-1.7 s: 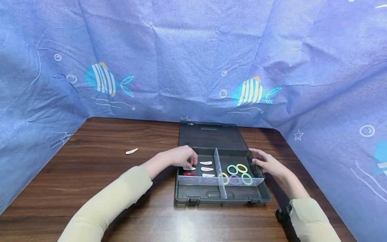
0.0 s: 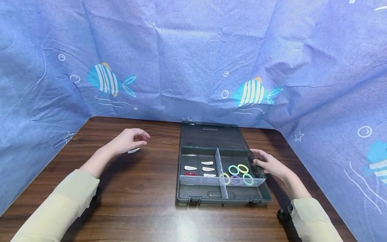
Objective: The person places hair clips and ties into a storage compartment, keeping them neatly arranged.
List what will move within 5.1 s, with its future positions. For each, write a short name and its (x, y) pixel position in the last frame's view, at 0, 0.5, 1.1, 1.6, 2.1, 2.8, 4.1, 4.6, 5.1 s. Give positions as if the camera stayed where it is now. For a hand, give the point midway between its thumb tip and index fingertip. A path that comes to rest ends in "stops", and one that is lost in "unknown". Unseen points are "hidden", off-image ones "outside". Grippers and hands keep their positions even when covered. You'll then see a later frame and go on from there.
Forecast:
white hair clip: (134, 151) (134, 151) (134, 150) (135, 151) (137, 152) (146, 146) (182, 149) (192, 158) (192, 162)
left hand: (147, 142) (138, 146) (135, 151) (135, 152) (137, 152) (147, 146) (185, 149) (195, 158) (194, 163)

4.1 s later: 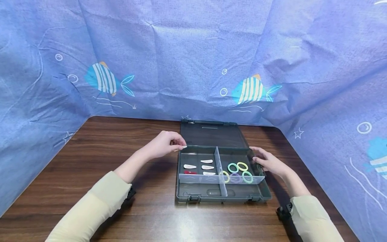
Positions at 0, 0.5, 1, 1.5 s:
white hair clip: (180, 148) (191, 156) (191, 160) (192, 161)
left hand: (183, 148) (194, 157) (193, 161) (192, 162)

